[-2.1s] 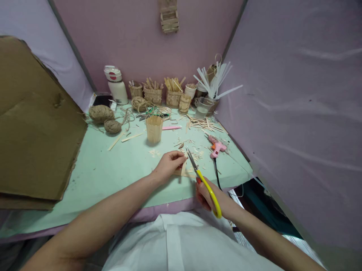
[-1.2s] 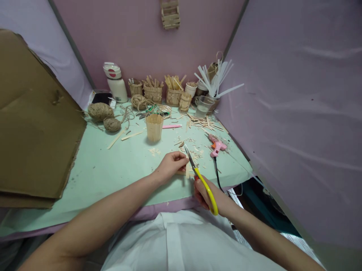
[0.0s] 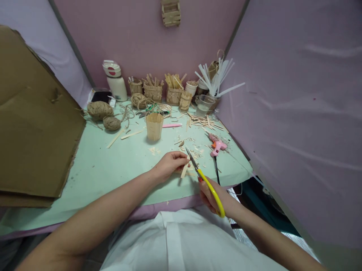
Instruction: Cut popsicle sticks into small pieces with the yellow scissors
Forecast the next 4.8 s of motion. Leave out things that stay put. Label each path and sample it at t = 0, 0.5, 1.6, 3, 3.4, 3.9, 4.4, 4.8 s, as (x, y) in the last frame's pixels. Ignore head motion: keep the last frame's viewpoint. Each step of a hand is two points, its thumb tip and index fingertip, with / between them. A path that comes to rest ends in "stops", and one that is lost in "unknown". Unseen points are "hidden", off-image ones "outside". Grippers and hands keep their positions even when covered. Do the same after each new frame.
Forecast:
yellow-handled scissors: (204, 178) (208, 181) (207, 179) (207, 176) (207, 174) (220, 154) (214, 155) (204, 173)
wooden popsicle stick: (185, 169) (183, 171) (186, 164) (181, 158) (181, 158) (187, 175) (189, 173) (185, 162)
left hand: (192, 160)/(189, 161) (191, 163)/(190, 163) (192, 163)/(191, 163) (188, 153)/(185, 152) (188, 153)/(184, 153) (195, 168)/(193, 163) (198, 166)/(194, 168) (190, 156)/(186, 157)
right hand: (196, 180)/(202, 193) (203, 182)/(207, 196) (205, 184)/(204, 192) (206, 178)/(206, 191) (203, 175)/(205, 190) (198, 163)/(206, 162) (197, 159)/(205, 161) (195, 176)/(202, 181)

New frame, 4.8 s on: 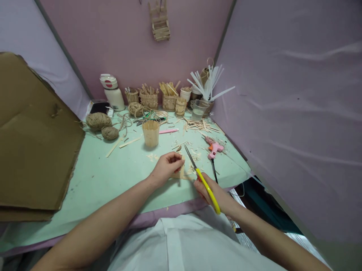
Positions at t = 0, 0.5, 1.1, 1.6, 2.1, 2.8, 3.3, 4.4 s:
right hand: (192, 180)/(200, 185) (188, 181)/(194, 189) (186, 180)/(193, 188) (186, 180)/(192, 190) (190, 181)/(197, 192) stops

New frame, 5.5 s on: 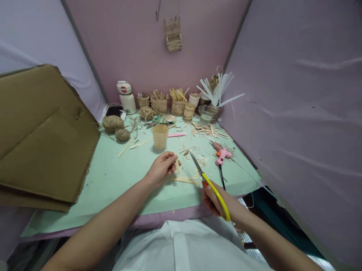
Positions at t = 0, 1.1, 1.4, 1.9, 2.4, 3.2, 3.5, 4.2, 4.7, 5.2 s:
yellow-handled scissors: (208, 181) (181, 177) (179, 176) (179, 177) (179, 177) (180, 176) (179, 175) (216, 168) (219, 162) (221, 162)
wooden popsicle stick: (176, 165) (163, 168) (163, 169) (163, 170) (163, 171) (162, 171) (162, 171) (200, 192) (202, 179) (202, 180)
left hand: (179, 154)/(176, 159) (166, 161)/(164, 163) (167, 163)/(164, 164) (167, 164)/(164, 167) (167, 165)/(164, 167) (167, 165)/(163, 167) (168, 166)/(163, 168) (201, 188)/(201, 188) (205, 174)/(202, 170) (206, 175)/(202, 171)
right hand: (204, 182)/(206, 199) (172, 177)/(182, 191) (170, 179)/(182, 192) (170, 179)/(183, 197) (171, 180)/(185, 195) (172, 182)/(185, 194) (172, 179)/(185, 193) (201, 175)/(211, 179) (201, 169)/(214, 168) (202, 169)/(214, 167)

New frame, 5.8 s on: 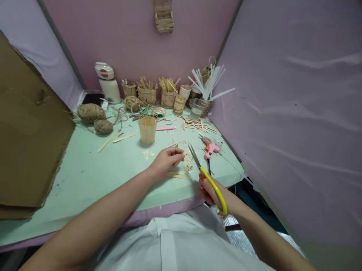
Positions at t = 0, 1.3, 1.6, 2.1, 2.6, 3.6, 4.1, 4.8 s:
yellow-handled scissors: (205, 175) (200, 177) (199, 177) (199, 176) (199, 176) (203, 180) (205, 183) (209, 173)
wooden popsicle stick: (180, 159) (182, 167) (182, 167) (182, 167) (182, 167) (184, 163) (185, 164) (185, 167)
left hand: (186, 155)/(185, 155) (188, 162)/(187, 161) (189, 162)/(188, 161) (189, 163)/(187, 161) (189, 163)/(188, 161) (190, 163)/(188, 164) stops
right hand: (201, 177)/(203, 189) (193, 179)/(196, 194) (194, 179)/(195, 194) (193, 180)/(195, 193) (194, 180)/(197, 190) unknown

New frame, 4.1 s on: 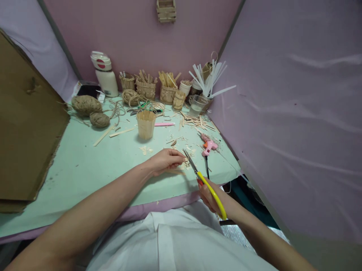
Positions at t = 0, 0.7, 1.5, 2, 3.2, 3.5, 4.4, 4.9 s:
yellow-handled scissors: (203, 179) (207, 170) (213, 150) hidden (197, 176) (197, 177) (202, 181) (204, 182)
left hand: (188, 160)/(186, 162) (190, 160)/(187, 162) (191, 158)/(191, 169) (191, 159)/(186, 161) (189, 160)/(184, 162) (190, 162)/(185, 163) (189, 165)/(187, 168) (189, 163)/(189, 166)
right hand: (201, 184)/(201, 195) (200, 172)/(204, 181) (192, 159)/(201, 157) unknown

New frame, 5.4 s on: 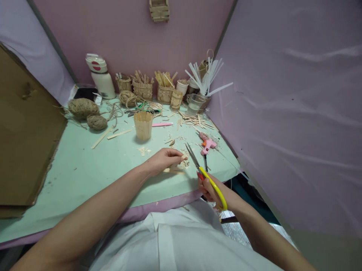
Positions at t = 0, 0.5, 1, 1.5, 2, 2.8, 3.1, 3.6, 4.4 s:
wooden popsicle stick: (182, 159) (183, 160) (183, 161) (183, 161) (183, 161) (183, 161) (183, 161) (180, 155) (175, 153)
left hand: (186, 159)/(186, 162) (188, 162)/(187, 165) (187, 163)/(188, 166) (187, 163)/(187, 167) (188, 163)/(187, 166) (188, 162)/(187, 166) (188, 163)/(187, 167) (186, 154)/(184, 156) (181, 148)/(177, 150)
right hand: (202, 177)/(202, 186) (197, 181)/(200, 189) (196, 181)/(201, 190) (196, 182)/(202, 190) (198, 180)/(202, 190) (197, 181)/(202, 190) (196, 182)/(203, 190) (199, 176)/(202, 184) (197, 171)/(201, 181)

